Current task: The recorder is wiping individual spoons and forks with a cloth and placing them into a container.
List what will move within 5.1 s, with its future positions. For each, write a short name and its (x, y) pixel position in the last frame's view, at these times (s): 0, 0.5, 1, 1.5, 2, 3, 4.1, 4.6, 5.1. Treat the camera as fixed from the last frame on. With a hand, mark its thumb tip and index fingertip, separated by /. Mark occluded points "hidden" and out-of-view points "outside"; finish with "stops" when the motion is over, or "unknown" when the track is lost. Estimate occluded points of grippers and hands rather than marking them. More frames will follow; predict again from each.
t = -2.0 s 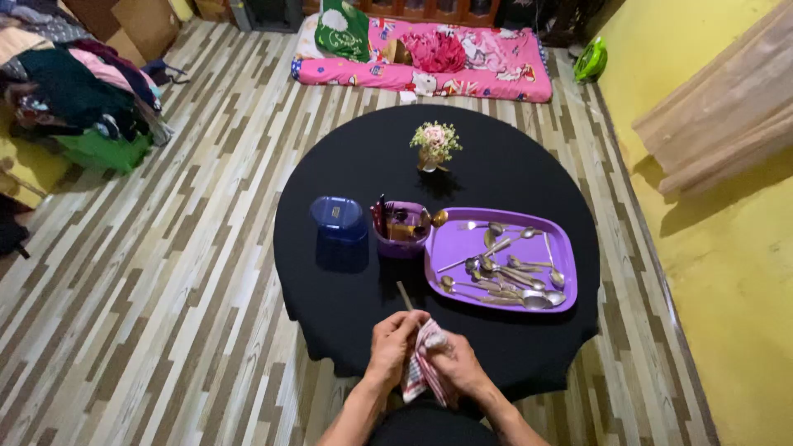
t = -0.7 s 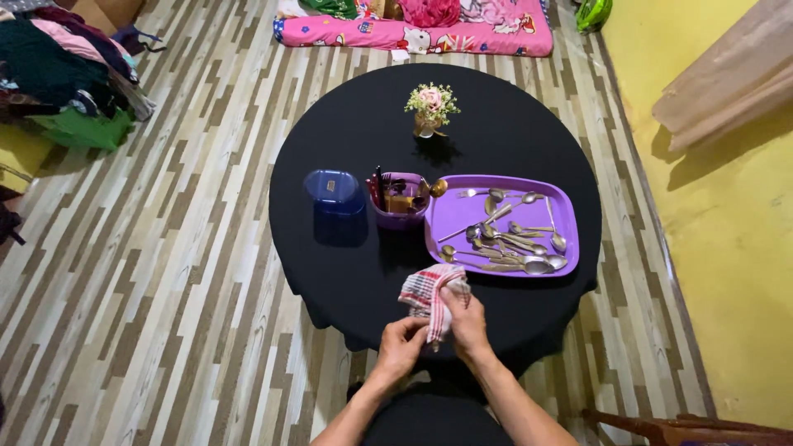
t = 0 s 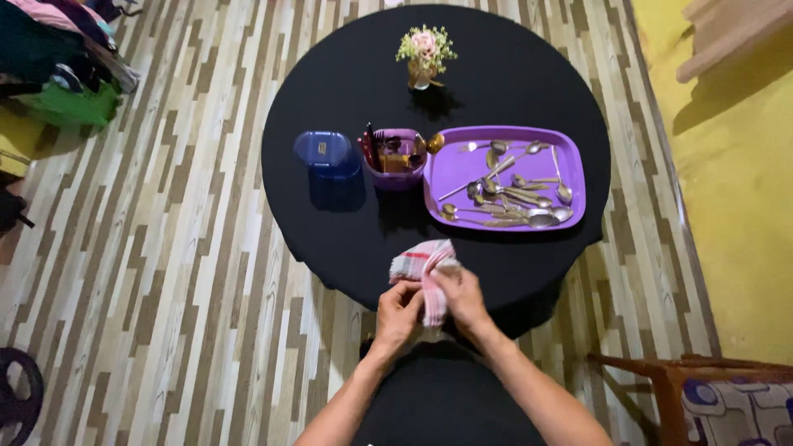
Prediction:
red and white checked cloth: (425, 273) (430, 263) (435, 266) (419, 292) (416, 293) (415, 303) (419, 295) (429, 263) (415, 280)
thin metal utensil: hidden hidden (428, 289) (432, 276) (423, 271) (402, 255) (387, 227) (378, 238) hidden
left hand: (426, 296)/(428, 289) (423, 300)/(425, 294) (427, 305)/(422, 297) (423, 311)/(420, 304) (417, 312)/(422, 307) (393, 265)/(399, 256) (391, 220)/(381, 200) (369, 245)/(372, 246) (382, 169)/(384, 161)
right hand: (425, 272)/(429, 273) (432, 261)/(437, 259) (439, 262)/(445, 263) (418, 298)/(424, 288) (414, 296)/(417, 290) (393, 302)/(397, 295) (415, 269)/(411, 265) (416, 244)/(425, 241) (382, 152)/(378, 148)

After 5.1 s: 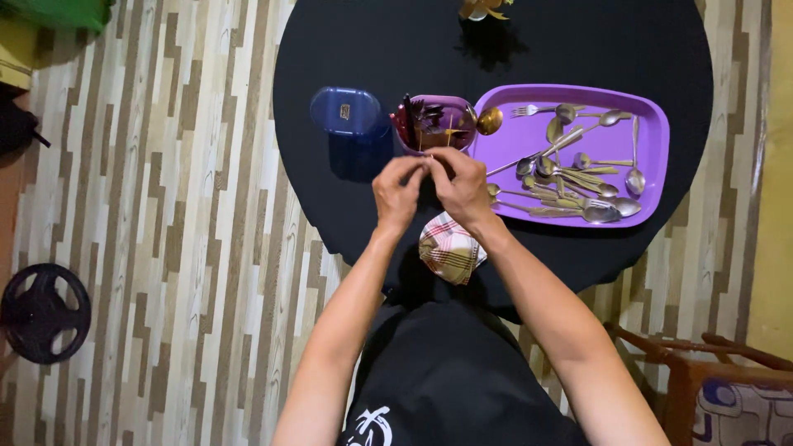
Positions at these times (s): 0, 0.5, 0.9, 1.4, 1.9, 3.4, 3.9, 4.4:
red and white checked cloth: (451, 248) (451, 248) (451, 248) (451, 248) (451, 248) (462, 246) (452, 268) (476, 271)
thin metal utensil: (509, 165) (509, 165) (509, 165) (509, 165) (509, 165) (428, 290) hidden hidden
left hand: (424, 169)/(428, 162) (401, 141)/(406, 135) (402, 137)/(403, 132) (459, 184)/(452, 190) (503, 165)/(503, 158) (415, 326)/(415, 321) (430, 355)/(431, 349) (476, 342)/(474, 332)
right hand: (427, 160)/(423, 154) (400, 130)/(401, 127) (404, 130)/(406, 124) (482, 172)/(483, 166) (517, 173)/(517, 161) (476, 260)/(481, 260) (459, 297)/(459, 291) (480, 312)/(482, 306)

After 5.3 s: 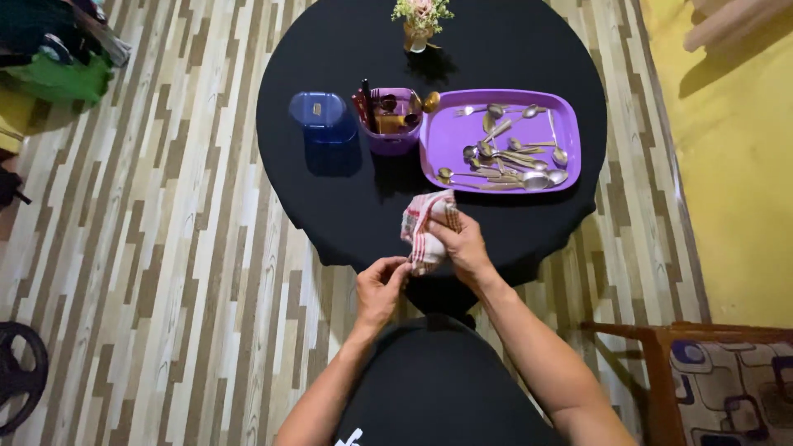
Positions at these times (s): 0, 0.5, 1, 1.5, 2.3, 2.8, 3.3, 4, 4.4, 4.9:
red and white checked cloth: (426, 228) (415, 264) (409, 276) (429, 240) (428, 239) (429, 229) (419, 247) (417, 246) (412, 252) (425, 222)
thin metal utensil: (429, 232) (423, 249) (422, 247) hidden hidden (419, 249) (432, 239) (423, 245) (425, 238) hidden
left hand: (408, 268)/(406, 262) (413, 288)/(408, 284) (407, 294)/(403, 288) (416, 275)/(417, 265) (423, 279)/(418, 269) (400, 265)/(402, 264) (407, 276)/(397, 264) (394, 272)/(396, 272) (402, 277)/(397, 272) (402, 249)/(409, 270)
right hand: (424, 223)/(427, 213) (402, 256)/(405, 254) (393, 275)/(401, 266) (434, 229)/(436, 225) (432, 229)/(434, 222) (424, 217)/(429, 212) (412, 238)/(416, 232) (413, 236)/(418, 231) (406, 241)/(414, 231) (425, 211)/(431, 204)

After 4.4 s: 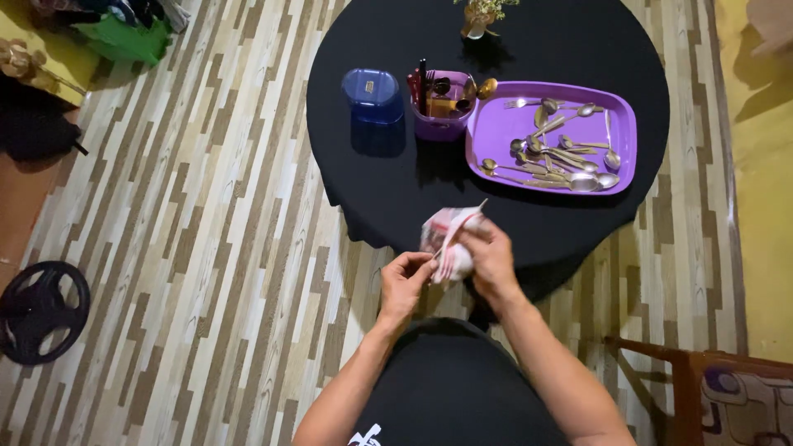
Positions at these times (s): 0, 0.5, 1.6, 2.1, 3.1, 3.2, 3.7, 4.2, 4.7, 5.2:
red and white checked cloth: (449, 242) (467, 214) (472, 228) (443, 219) (462, 206) (482, 192) (502, 180) (485, 197) (471, 204) (466, 197)
thin metal utensil: (460, 230) hidden (482, 195) (455, 193) (485, 186) hidden hidden hidden hidden hidden
left hand: (438, 265)/(433, 259) (440, 237)/(444, 259) (467, 247)/(466, 234) (435, 232)/(434, 227) (448, 216)/(452, 219) (454, 211)/(461, 216) (469, 204)/(471, 215) (454, 222)/(458, 230) (459, 222)/(455, 221) (454, 206)/(461, 210)
right hand: (447, 229)/(457, 219) (471, 200)/(478, 195) (475, 221)/(469, 211) (443, 212)/(438, 205) (473, 199)/(473, 187) (499, 183)/(496, 175) (516, 172)/(513, 162) (494, 186)/(491, 176) (479, 202)/(478, 187) (473, 190)/(472, 180)

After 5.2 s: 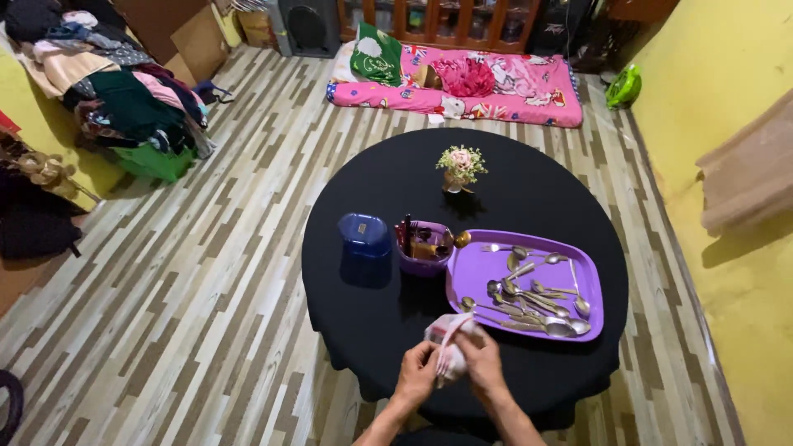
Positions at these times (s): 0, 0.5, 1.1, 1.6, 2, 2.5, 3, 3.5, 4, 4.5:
red and white checked cloth: (450, 344) (448, 351) (444, 353) (446, 345) (465, 351) (450, 350) (440, 334) (422, 352) (436, 364) (422, 363)
thin metal utensil: hidden (457, 333) hidden hidden hidden hidden hidden (429, 316) (428, 303) (395, 301)
left hand: (439, 354)/(445, 358) (438, 360)/(440, 353) (414, 377)/(413, 372) (434, 370)/(436, 364) (464, 361)/(469, 363) (452, 344)/(457, 347) (423, 346)/(425, 344) (409, 347)/(411, 340) (435, 301)/(436, 301) (401, 300)/(399, 303)
right hand: (456, 338)/(455, 327) (450, 343)/(447, 331) (452, 342)/(451, 333) (455, 337)/(452, 327) (479, 336)/(474, 329) (462, 330)/(458, 325) (441, 308)/(447, 304) (411, 324)/(417, 316) (429, 346)/(431, 336) (418, 340)/(423, 333)

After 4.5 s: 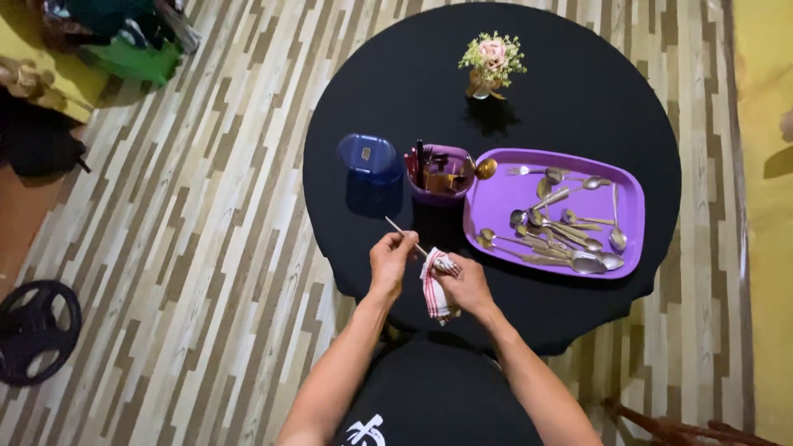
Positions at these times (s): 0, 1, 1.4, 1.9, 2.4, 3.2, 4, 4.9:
red and white checked cloth: (437, 282) (439, 271) (439, 271) (439, 271) (439, 271) (438, 266) (429, 276) (533, 245)
metal spoon: (504, 239) (504, 239) (504, 239) (504, 239) (520, 219) (448, 224) hidden (435, 286)
left hand: (414, 235)/(412, 237) (417, 182)/(422, 175) (408, 178)/(413, 167) (421, 194)/(417, 185) (496, 228)/(495, 218) (449, 253)/(453, 252) (396, 306)/(399, 312) (421, 310)/(434, 312)
right hand: (431, 279)/(437, 272) (417, 173)/(412, 169) (410, 161)/(411, 160) (437, 193)/(438, 182) (521, 223)/(521, 222) (463, 236)/(463, 232) (404, 263)/(417, 261) (525, 265)/(530, 260)

